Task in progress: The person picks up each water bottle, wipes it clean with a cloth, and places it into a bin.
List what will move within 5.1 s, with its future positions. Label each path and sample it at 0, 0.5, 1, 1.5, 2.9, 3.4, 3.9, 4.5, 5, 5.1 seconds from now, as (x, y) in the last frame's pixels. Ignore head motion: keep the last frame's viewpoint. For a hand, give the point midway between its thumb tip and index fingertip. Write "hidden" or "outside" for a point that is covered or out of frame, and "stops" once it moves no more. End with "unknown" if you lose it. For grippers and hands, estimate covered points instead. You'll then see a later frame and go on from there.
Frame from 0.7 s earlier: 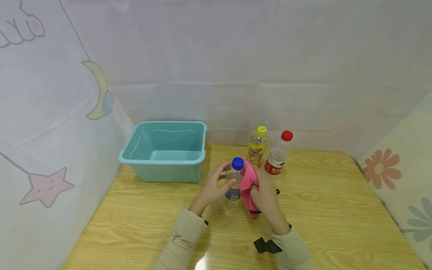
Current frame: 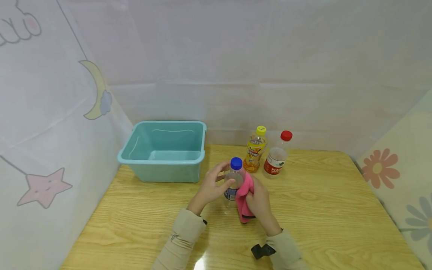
clear bottle with blue cap: (234, 184) (234, 185) (234, 184) (235, 184) (232, 186) (225, 187) (217, 190) (210, 193) (206, 194) (206, 194)
pink and black cloth: (245, 197) (245, 203) (258, 203) (281, 209) (278, 218) (282, 215) stops
left hand: (238, 172) (238, 172) (238, 172) (238, 172) (235, 174) (227, 175) (218, 179) (210, 182) (205, 183) (205, 183)
right hand: (253, 185) (251, 191) (268, 191) (292, 197) (267, 214) (268, 205) (258, 195) (240, 175) (224, 160) (220, 157)

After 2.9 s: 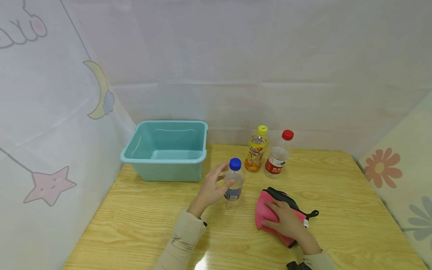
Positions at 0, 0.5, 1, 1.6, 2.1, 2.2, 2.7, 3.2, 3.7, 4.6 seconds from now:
clear bottle with blue cap: (234, 184) (226, 186) (219, 188) (211, 192) (208, 193) (208, 193) (203, 190) (187, 185) (170, 170) (154, 134)
left hand: (237, 173) (228, 174) (220, 178) (212, 181) (207, 182) (206, 182) (202, 179) (185, 173) (162, 158) (144, 116)
right hand: (268, 213) (269, 204) (259, 194) (241, 174) (226, 159) (222, 156) (210, 147) stops

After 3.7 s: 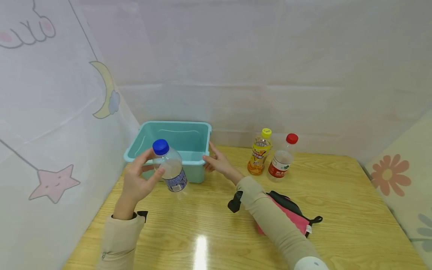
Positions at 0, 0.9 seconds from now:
clear bottle with blue cap: (172, 171) (156, 135)
left hand: (164, 159) (147, 117)

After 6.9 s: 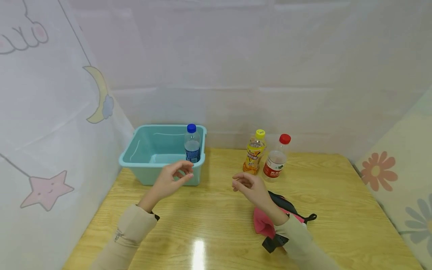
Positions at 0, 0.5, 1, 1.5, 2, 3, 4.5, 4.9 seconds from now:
orange-labeled bottle with yellow cap: (254, 154) (254, 154) (254, 154) (254, 154) (254, 154) (255, 154) (250, 157) (248, 163)
left hand: (197, 172) (206, 176) (213, 180) (223, 176) (237, 161) (254, 144) (258, 145) (255, 151)
right hand: (237, 181) (253, 188) (265, 198) (270, 217) (269, 221) (270, 219) (274, 212) (280, 206)

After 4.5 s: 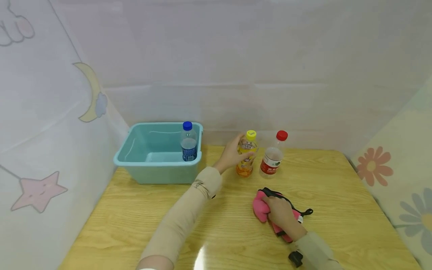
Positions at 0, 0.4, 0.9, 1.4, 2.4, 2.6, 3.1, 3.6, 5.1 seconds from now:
pink and black cloth: (273, 214) (276, 211) (279, 207) (278, 201) (275, 191) (273, 190) (265, 188) (256, 189) (249, 209)
orange-labeled bottle with yellow cap: (247, 154) (245, 160) (243, 166) (240, 172) (238, 187) stops
left hand: (255, 142) (252, 148) (249, 154) (249, 161) (246, 178) (245, 178) (243, 174) stops
right hand: (272, 208) (277, 202) (284, 196) (286, 191) (286, 186) (285, 186) (276, 186) (266, 188) (256, 197)

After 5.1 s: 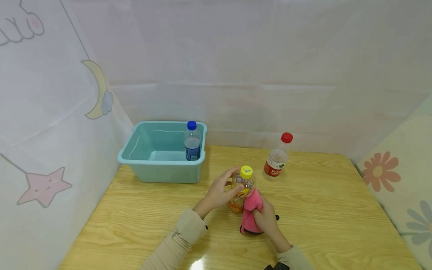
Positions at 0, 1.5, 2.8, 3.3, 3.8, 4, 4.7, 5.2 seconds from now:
pink and black cloth: (252, 211) (266, 198) (258, 194) (256, 196) (253, 203) (252, 207) (251, 214) (255, 215)
right hand: (259, 199) (276, 194) (268, 190) (267, 193) (263, 197) (261, 199) (258, 204) (262, 204)

